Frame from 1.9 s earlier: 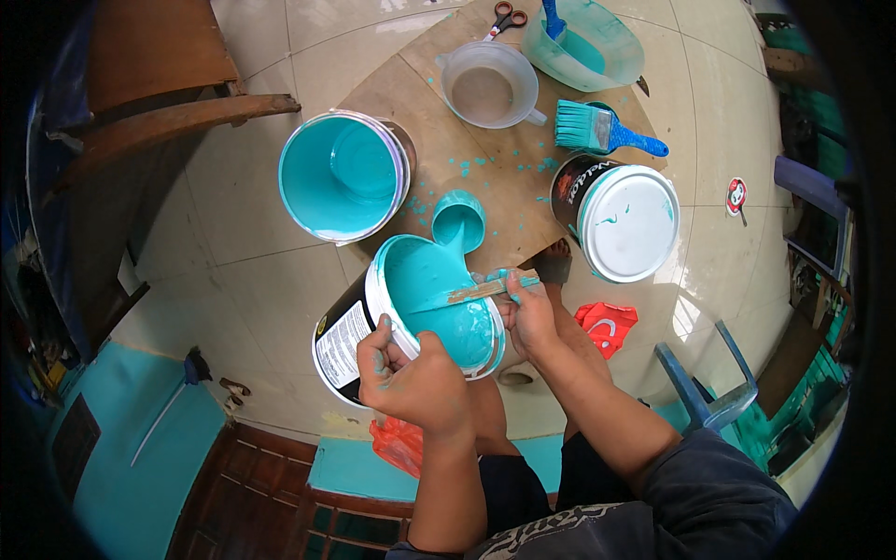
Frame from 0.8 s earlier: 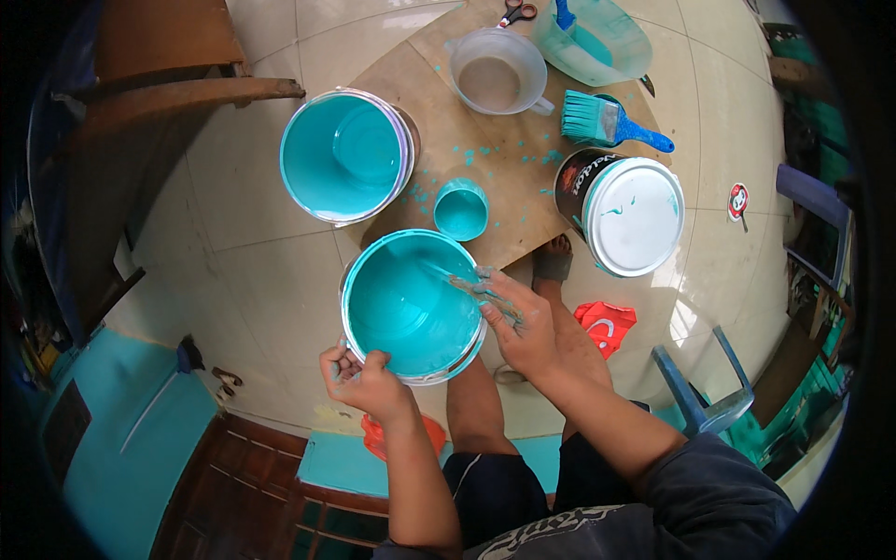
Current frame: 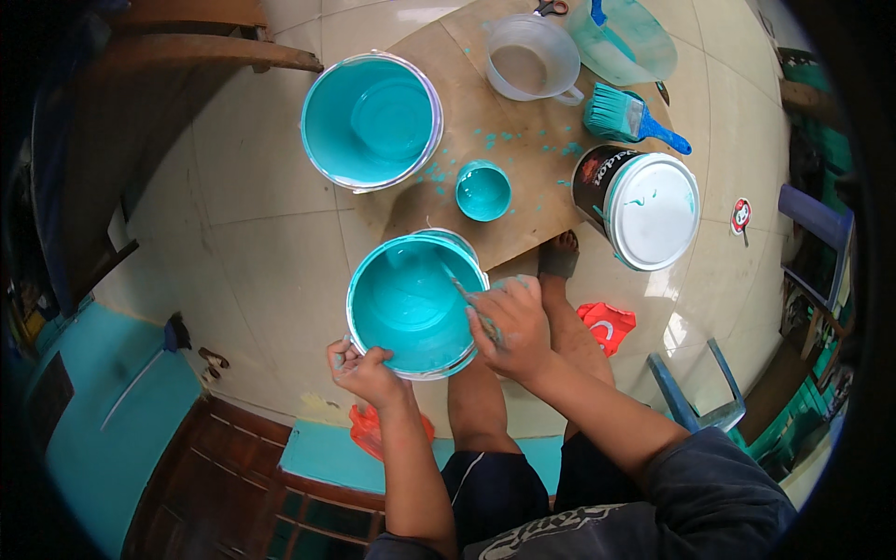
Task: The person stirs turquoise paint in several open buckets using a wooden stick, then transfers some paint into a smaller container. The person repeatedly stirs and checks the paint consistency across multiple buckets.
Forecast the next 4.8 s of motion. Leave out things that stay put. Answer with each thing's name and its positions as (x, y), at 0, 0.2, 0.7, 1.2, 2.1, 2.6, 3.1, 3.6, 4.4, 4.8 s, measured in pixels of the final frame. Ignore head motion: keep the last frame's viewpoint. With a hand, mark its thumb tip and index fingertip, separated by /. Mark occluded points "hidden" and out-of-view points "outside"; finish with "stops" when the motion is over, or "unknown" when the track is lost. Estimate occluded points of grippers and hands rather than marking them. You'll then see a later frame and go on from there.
open black-labelled paint bucket with white rim: (417, 304) (421, 304) (399, 308) (409, 304) (418, 300) (414, 286) (410, 273) stops
paint-coated wooden stirring stick: (470, 302) (418, 334) (431, 352) (461, 371) (517, 365) (501, 344) (484, 330) (572, 267) (509, 218) (501, 225)
left hand: (385, 351)/(354, 342) (388, 351)/(357, 343) (373, 345)/(345, 335) (378, 338)/(353, 324) (387, 352)/(379, 338) (372, 339)/(380, 312) (369, 336)/(384, 306) (535, 310)/(501, 296) (457, 197)/(495, 165) (457, 197)/(495, 169)
right hand: (472, 316)/(473, 300) (429, 356)/(422, 340) (455, 384)/(446, 367) (466, 383)/(456, 367) (569, 396)/(565, 381) (537, 365)/(535, 358) (520, 355)/(517, 346) (647, 302)/(639, 290) (522, 225)/(512, 213) (510, 234)/(496, 220)

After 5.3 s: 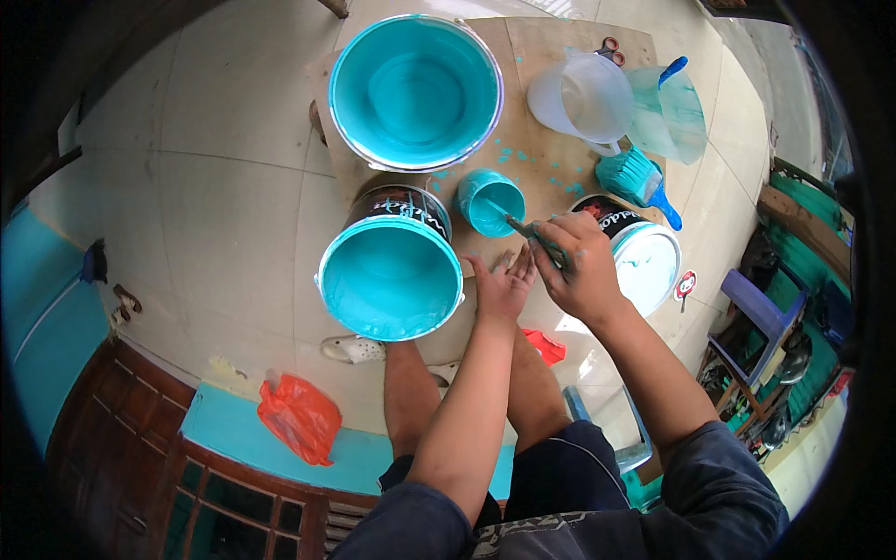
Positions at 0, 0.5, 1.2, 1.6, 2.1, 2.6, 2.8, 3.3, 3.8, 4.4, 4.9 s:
paint-coated wooden stirring stick: (524, 230) (517, 243) (548, 232) (552, 230) (556, 217) (553, 224) (551, 225) (543, 228) (520, 244) (534, 226) (541, 230)
left hand: (461, 251)/(514, 249) (353, 319)/(371, 315) (377, 169)/(327, 148) (375, 180)/(316, 144) (365, 203)/(315, 183) (355, 151)/(298, 142) (357, 158)/(310, 164) (348, 164)/(305, 107) (345, 167)/(273, 153) (469, 350)/(461, 331) (460, 213)/(514, 190)
right hand: (537, 249)/(534, 229) (528, 259)/(530, 239) (569, 239)/(575, 230) (575, 234)/(578, 227) (582, 216)/(587, 211) (571, 229)/(575, 223) (569, 228)/(573, 221) (556, 234)/(559, 223) (525, 257)/(526, 243) (539, 240)/(534, 223) (546, 245)/(539, 226)

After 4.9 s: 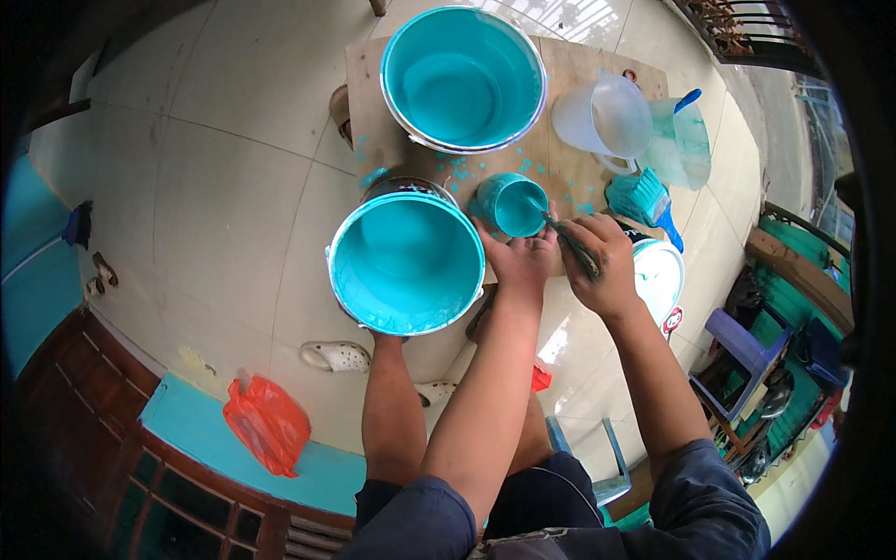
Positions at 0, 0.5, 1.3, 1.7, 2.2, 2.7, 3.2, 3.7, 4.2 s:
paint-coated wooden stirring stick: (563, 232) (573, 234) (564, 261) (605, 288) (721, 535) hidden hidden hidden hidden
small turquoise cup: (512, 204) (517, 206) (536, 228) (563, 244) (702, 396) hidden hidden hidden hidden
left hand: (475, 216)/(528, 202) (469, 191)/(503, 184) (498, 210)/(523, 203) (514, 222)/(550, 219) (597, 308)/(616, 269) unknown
right hand: (566, 248)/(562, 227) (579, 247)/(574, 228) (566, 283)/(565, 259) (605, 310)/(614, 286) (704, 541)/(737, 531) unknown

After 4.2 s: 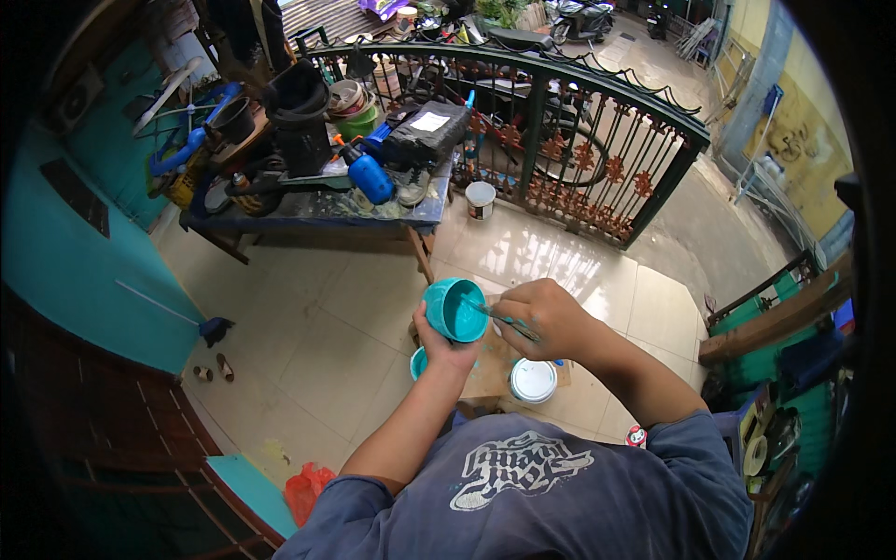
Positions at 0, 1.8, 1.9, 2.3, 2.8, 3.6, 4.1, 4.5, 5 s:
paint-coated wooden stirring stick: (498, 316) (471, 324) (473, 326) (466, 321) (454, 319) (360, 306) (345, 310) (334, 307) (338, 315)
small turquoise cup: (456, 311) (436, 318) (436, 319) (431, 319) (414, 312) (372, 297) (365, 296) (352, 300) (350, 303)
left hand: (421, 301)/(449, 287) (400, 318)/(428, 300) (399, 319)/(427, 301) (397, 317)/(425, 300) (374, 308)/(404, 292) (340, 286)/(369, 274) (340, 286)/(364, 277) (325, 290)/(353, 280) (323, 294)/(348, 285)
right hand: (503, 331)/(495, 319) (477, 335)/(464, 325) (478, 337)/(466, 327) (467, 335)/(455, 324) (464, 329)/(452, 322) (358, 317)/(349, 304) (335, 319)/(333, 309) (323, 315)/(319, 305) (339, 323)/(337, 315)

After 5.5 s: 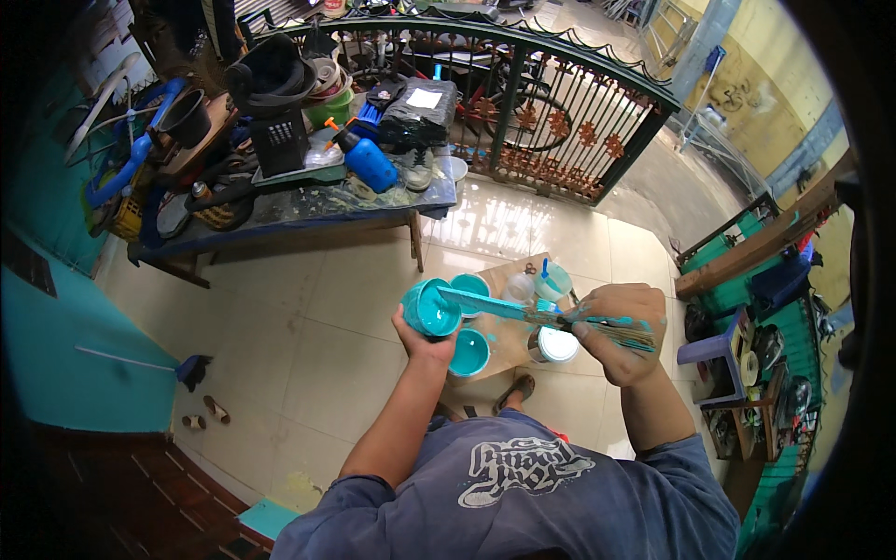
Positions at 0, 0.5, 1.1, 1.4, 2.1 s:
paint-coated wooden stirring stick: (539, 316) (585, 313) (546, 309) (538, 311) (474, 356)
small turquoise cup: (433, 308) (441, 305) (427, 315) (412, 332) (459, 371)
left hand: (397, 303)/(423, 287) (407, 299)/(433, 285) (394, 310)/(419, 299) (384, 322)/(407, 313) (440, 354)/(466, 361)
right hand: (575, 329)/(575, 320) (639, 340)/(637, 322) (586, 306)/(582, 301) (573, 307)/(571, 305) (505, 370)/(505, 364)

